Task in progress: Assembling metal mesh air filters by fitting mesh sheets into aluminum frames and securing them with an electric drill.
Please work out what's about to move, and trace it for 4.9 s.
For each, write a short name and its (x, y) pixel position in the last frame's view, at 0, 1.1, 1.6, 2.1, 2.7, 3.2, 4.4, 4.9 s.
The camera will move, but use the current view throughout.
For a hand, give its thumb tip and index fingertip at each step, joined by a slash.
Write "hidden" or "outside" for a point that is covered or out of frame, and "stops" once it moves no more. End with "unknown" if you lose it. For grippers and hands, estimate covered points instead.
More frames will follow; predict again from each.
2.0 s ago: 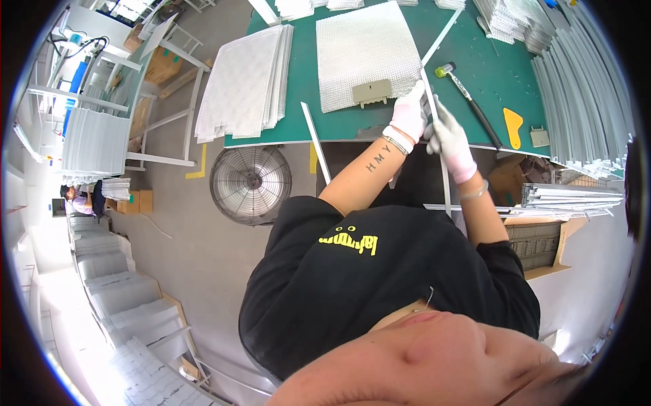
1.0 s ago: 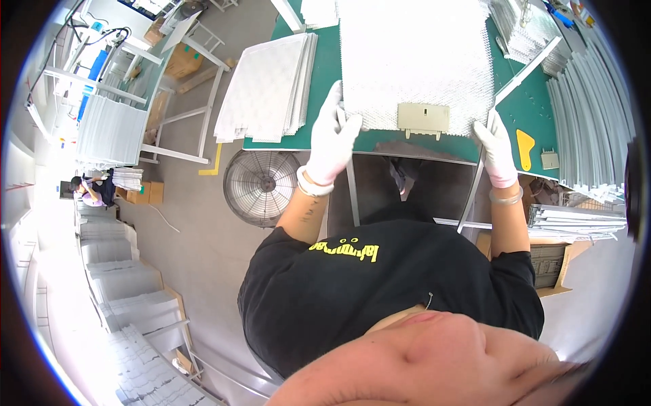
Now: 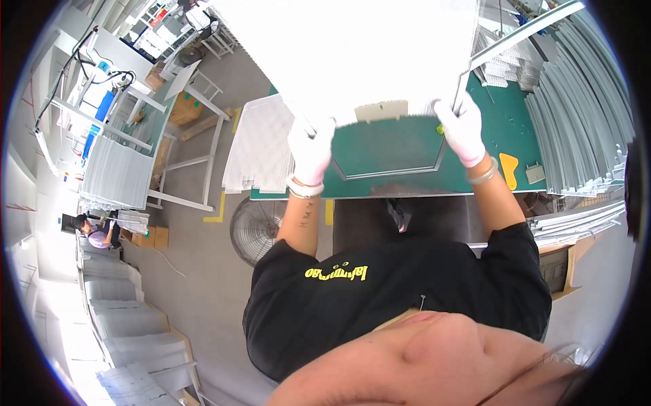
silver mesh sheet with latch plate: (366, 51) (381, 110) (377, 101) (382, 117) (382, 132) (409, 223) (382, 126) (403, 183)
folding aluminum filter frame: (392, 173) (389, 173) (391, 169) (386, 160) (387, 146) (409, 218) (383, 150) (406, 187)
left hand: (331, 121)/(322, 131) (326, 144)/(322, 145) (305, 109)/(304, 116) (312, 121)/(310, 122) (300, 145)/(302, 137) (372, 204)/(385, 185) (310, 122)/(307, 107) (339, 230)/(352, 230)
right hand: (435, 103)/(437, 100) (448, 118)/(446, 108) (449, 80)/(456, 90) (456, 100)/(460, 99) (474, 90)/(457, 82) (489, 228)/(501, 218) (441, 131)/(440, 118) (496, 204)/(507, 182)

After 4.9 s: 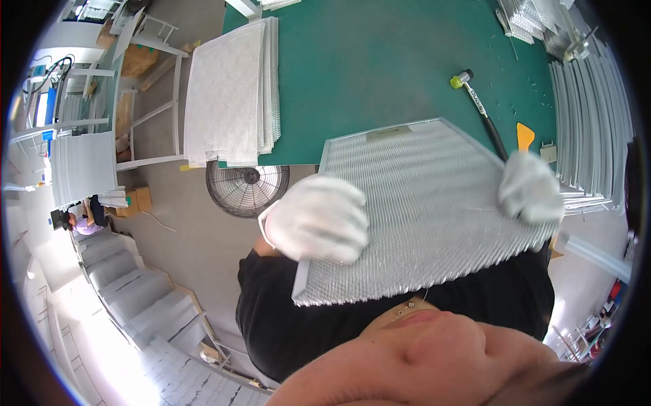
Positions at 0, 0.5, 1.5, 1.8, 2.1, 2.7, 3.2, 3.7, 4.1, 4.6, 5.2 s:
silver mesh sheet with latch plate: (417, 208) (406, 222) (401, 221) (405, 227) (401, 221) (401, 100) (395, 97) (408, 171) (416, 212) (414, 213) (407, 206)
folding aluminum filter frame: (417, 201) (406, 215) (400, 214) (405, 220) (401, 215) (402, 130) (397, 125) (408, 162) (415, 205) (413, 207) (406, 198)
left hand: (332, 254)/(347, 249) (327, 160)/(342, 143) (361, 124)/(364, 119) (426, 123)/(424, 119) (412, 117)/(411, 111) (267, 125)/(254, 117) (260, 119)/(255, 107) (335, 222)/(323, 195) (356, 193)/(371, 173) (330, 155)/(342, 140) (326, 142)/(327, 128)
right hand: (518, 247)/(533, 208) (503, 257)/(513, 236) (496, 256)/(504, 237) (498, 270)/(510, 250) (497, 250)/(504, 234) (424, 127)/(431, 99) (540, 77)/(509, 48) (544, 159)/(525, 141) (480, 274)/(481, 235) (523, 243)/(505, 230) (531, 249)/(517, 211)

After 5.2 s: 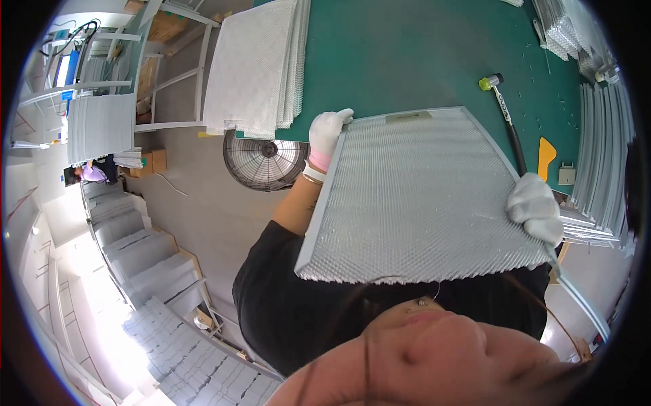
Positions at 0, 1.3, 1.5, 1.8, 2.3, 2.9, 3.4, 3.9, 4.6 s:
silver mesh sheet with latch plate: (419, 201) (433, 78) (440, 87) (439, 100) (418, 84) (407, 85) (404, 86) (409, 86) (415, 71)
folding aluminum filter frame: (419, 193) (435, 69) (442, 81) (440, 94) (419, 77) (407, 79) (404, 79) (409, 80) (415, 67)
left hand: (348, 123)/(351, 110) (310, 39)/(305, 30) (321, 52)/(316, 39) (331, 48)/(313, 18) (331, 25)/(264, 14) (294, 33)/(264, 11) (289, 33)/(278, 13) (297, 35)/(280, 13) (298, 39)/(271, 13)
right hand: (534, 272)/(528, 229) (570, 81)/(549, 28) (576, 124)/(550, 62) (547, 113)/(509, 59) (510, 58)/(454, 17) (512, 56)/(455, 20) (507, 59)/(456, 25) (507, 59)/(455, 27) unknown

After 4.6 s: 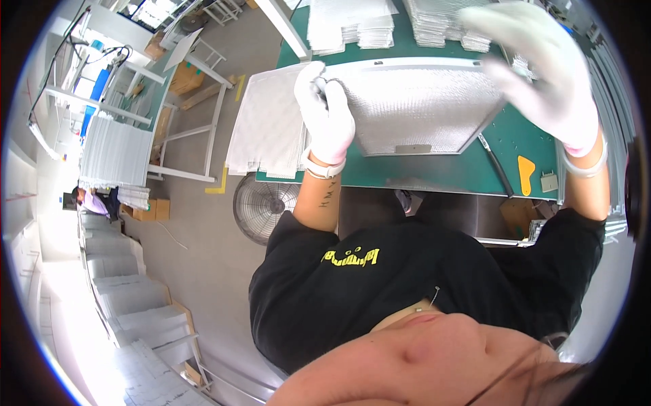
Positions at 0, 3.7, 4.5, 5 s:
silver mesh sheet with latch plate: (412, 107) (405, 80) (422, 82) (423, 81)
folding aluminum filter frame: (412, 104) (405, 78) (423, 80) (424, 79)
orange electric drill with screw feeder: hidden (543, 62) (529, 76) (527, 78)
left hand: (334, 85)/(320, 63) (502, 112)/(498, 96) (480, 93)/(493, 94) (478, 88)/(490, 92)

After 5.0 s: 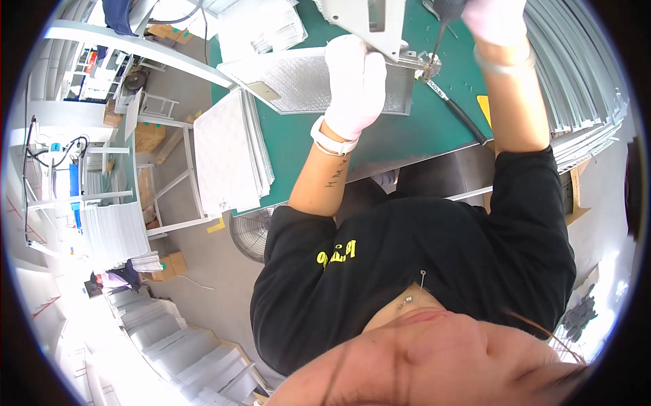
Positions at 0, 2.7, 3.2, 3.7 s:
silver mesh sheet with latch plate: (310, 81) (305, 98) (335, 106) (335, 106)
folding aluminum filter frame: (310, 78) (306, 93) (336, 97) (336, 97)
orange electric drill with screw feeder: (422, 15) (462, 22) (425, 22) (436, 19)
left hand: (376, 54)/(393, 50) (391, 85)/(371, 48) outside outside

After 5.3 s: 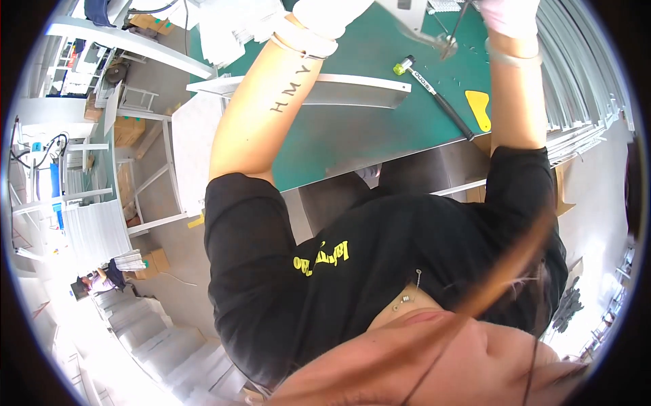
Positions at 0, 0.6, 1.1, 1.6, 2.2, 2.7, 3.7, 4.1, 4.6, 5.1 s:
orange electric drill with screw feeder: (432, 12) (432, 13) (429, 17) (455, 14) (479, 23) (439, 21) (434, 28) (464, 27) (470, 31) (452, 14)
left hand: outside outside outside outside (438, 29)/(456, 9) (435, 34)/(455, 30) (455, 45)/(478, 31) (433, 115)/(467, 30) (466, 83)/(465, 60) (460, 61)/(435, 55)

